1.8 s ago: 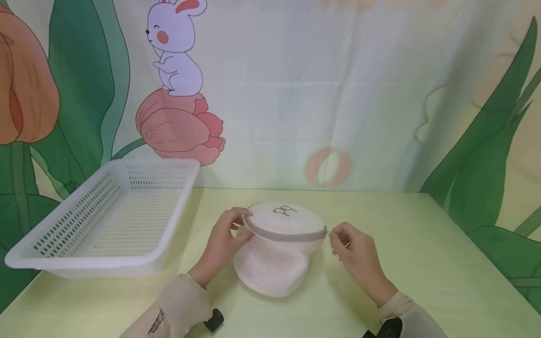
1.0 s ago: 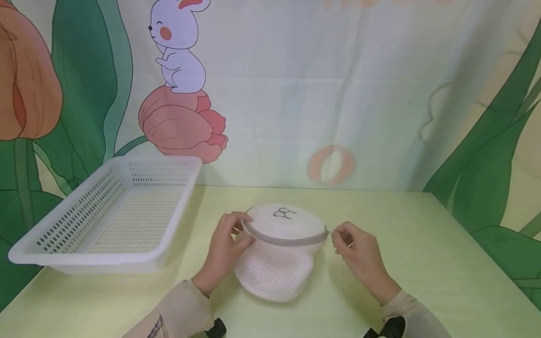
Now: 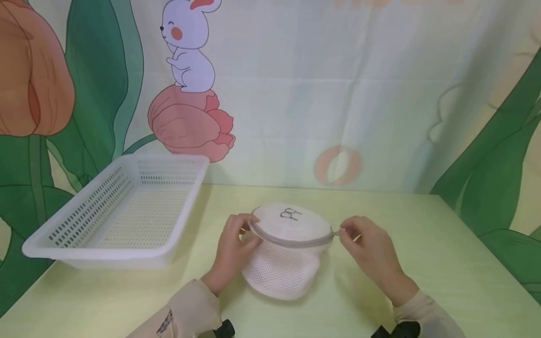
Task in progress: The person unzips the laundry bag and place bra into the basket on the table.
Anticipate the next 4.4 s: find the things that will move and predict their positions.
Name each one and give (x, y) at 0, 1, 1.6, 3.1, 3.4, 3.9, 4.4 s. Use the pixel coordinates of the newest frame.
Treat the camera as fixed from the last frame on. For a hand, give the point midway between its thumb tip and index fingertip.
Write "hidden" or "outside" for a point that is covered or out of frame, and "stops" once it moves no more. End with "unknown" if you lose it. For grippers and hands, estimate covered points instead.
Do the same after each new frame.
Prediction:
right hand: (337, 226) (308, 229) (295, 236) (297, 239) (300, 234) (305, 228) (316, 218)

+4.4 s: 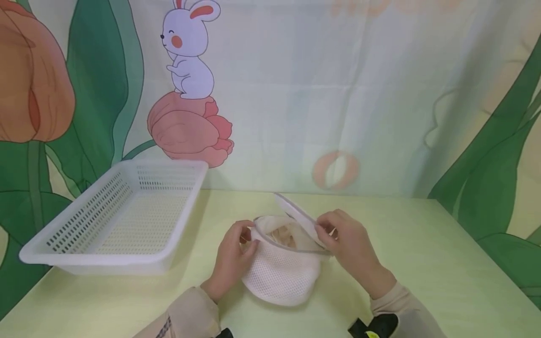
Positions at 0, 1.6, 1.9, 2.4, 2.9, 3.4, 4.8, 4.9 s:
right hand: (314, 223) (348, 214) (353, 215) (361, 218) (365, 223) (366, 230) (360, 229) (356, 228)

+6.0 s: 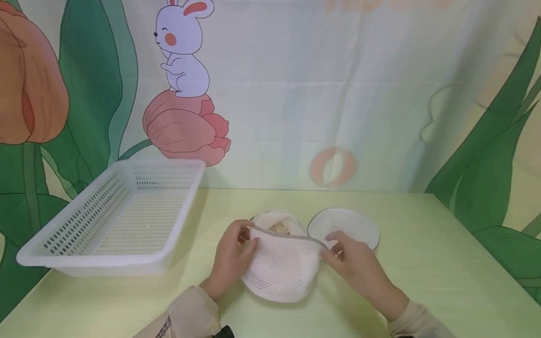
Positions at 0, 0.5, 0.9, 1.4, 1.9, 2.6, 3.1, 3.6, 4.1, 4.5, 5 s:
left hand: (256, 226) (257, 227) (257, 227) (257, 228) (251, 221) (278, 214) (282, 225) (280, 230) (274, 235) stops
right hand: (319, 239) (312, 247) (310, 250) (309, 251) (311, 246) (310, 248) (310, 248) (313, 247) stops

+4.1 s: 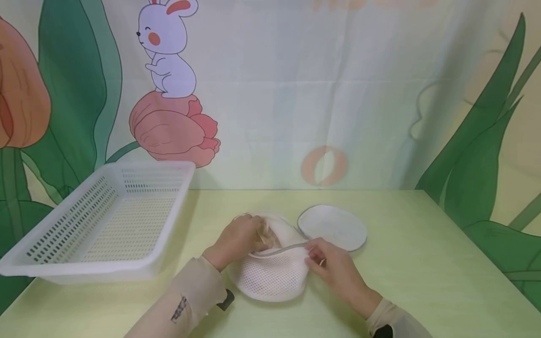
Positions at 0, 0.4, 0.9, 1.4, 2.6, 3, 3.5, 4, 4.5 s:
beige bra: (265, 237) (263, 238) (264, 239) (265, 241) (267, 236) (267, 232) (268, 226) (267, 223) (269, 217)
left hand: (266, 235) (265, 233) (265, 234) (264, 234) (263, 230) (261, 225) (257, 217) (256, 212) (254, 206)

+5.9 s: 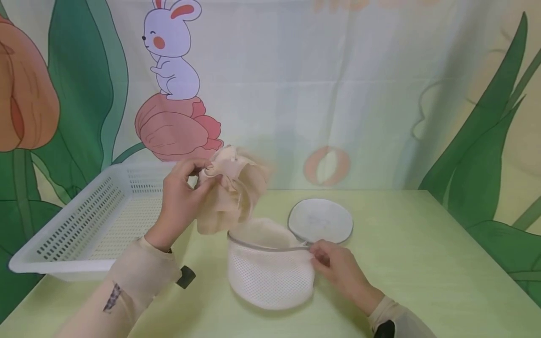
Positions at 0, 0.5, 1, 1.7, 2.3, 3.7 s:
beige bra: (232, 190) (189, 188) (158, 199) (142, 222) (141, 228) (129, 230)
left hand: (218, 173) (181, 172) (147, 182) (143, 208) (147, 214) (145, 209)

